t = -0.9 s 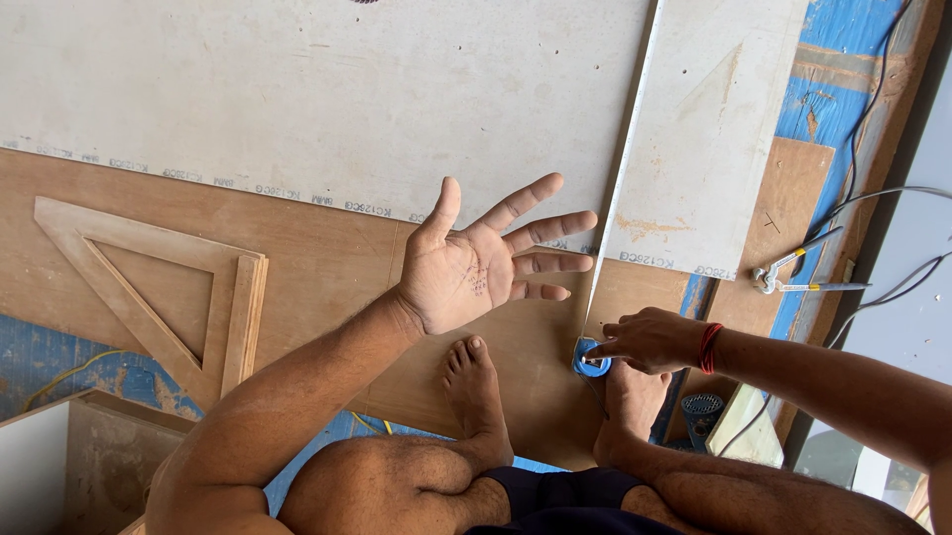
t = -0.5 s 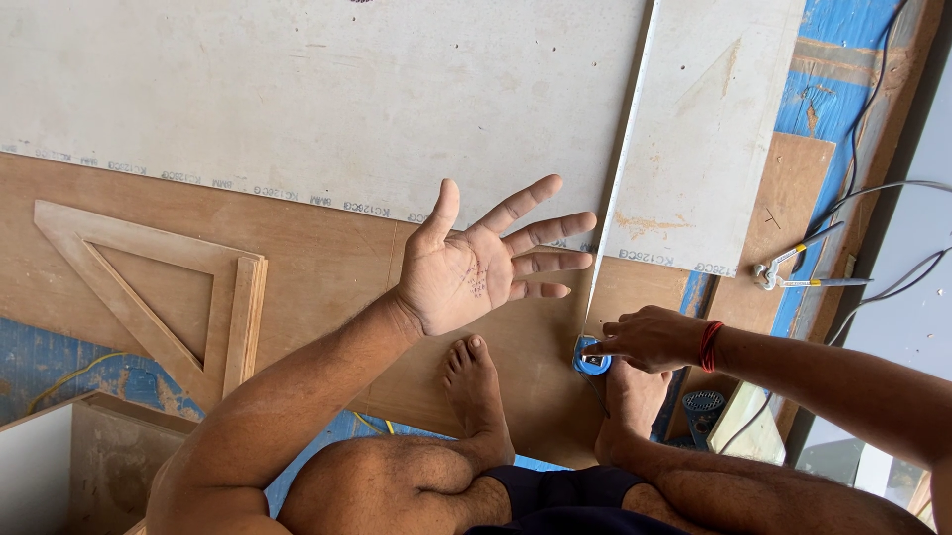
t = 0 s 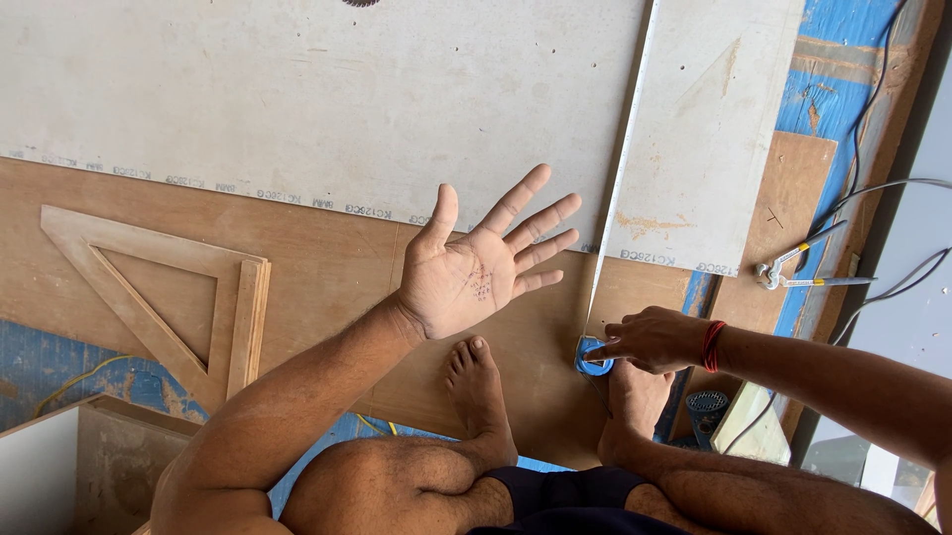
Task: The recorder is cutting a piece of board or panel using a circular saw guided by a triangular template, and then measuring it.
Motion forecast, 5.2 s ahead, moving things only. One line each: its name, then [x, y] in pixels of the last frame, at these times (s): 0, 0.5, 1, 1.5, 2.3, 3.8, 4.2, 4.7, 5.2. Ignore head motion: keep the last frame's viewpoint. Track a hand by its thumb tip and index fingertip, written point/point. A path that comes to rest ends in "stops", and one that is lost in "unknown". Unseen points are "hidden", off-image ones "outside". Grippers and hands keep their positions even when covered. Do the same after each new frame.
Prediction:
short pencil: [593, 361] [593, 362] [592, 363] [592, 362] [593, 362] [588, 345] [597, 356] [616, 358] [621, 331]
left hand: [440, 185]/[544, 171] [443, 185]/[546, 172] [447, 186]/[545, 175] [450, 186]/[547, 176] [453, 191]/[547, 183] [449, 191]/[545, 188] stops
right hand: [626, 364]/[586, 357] [625, 366]/[584, 358] [622, 368]/[582, 355] [623, 368]/[582, 356] [621, 365]/[583, 351] [622, 359]/[592, 348] [624, 365]/[595, 347] [626, 364]/[610, 347] [644, 337]/[626, 325]

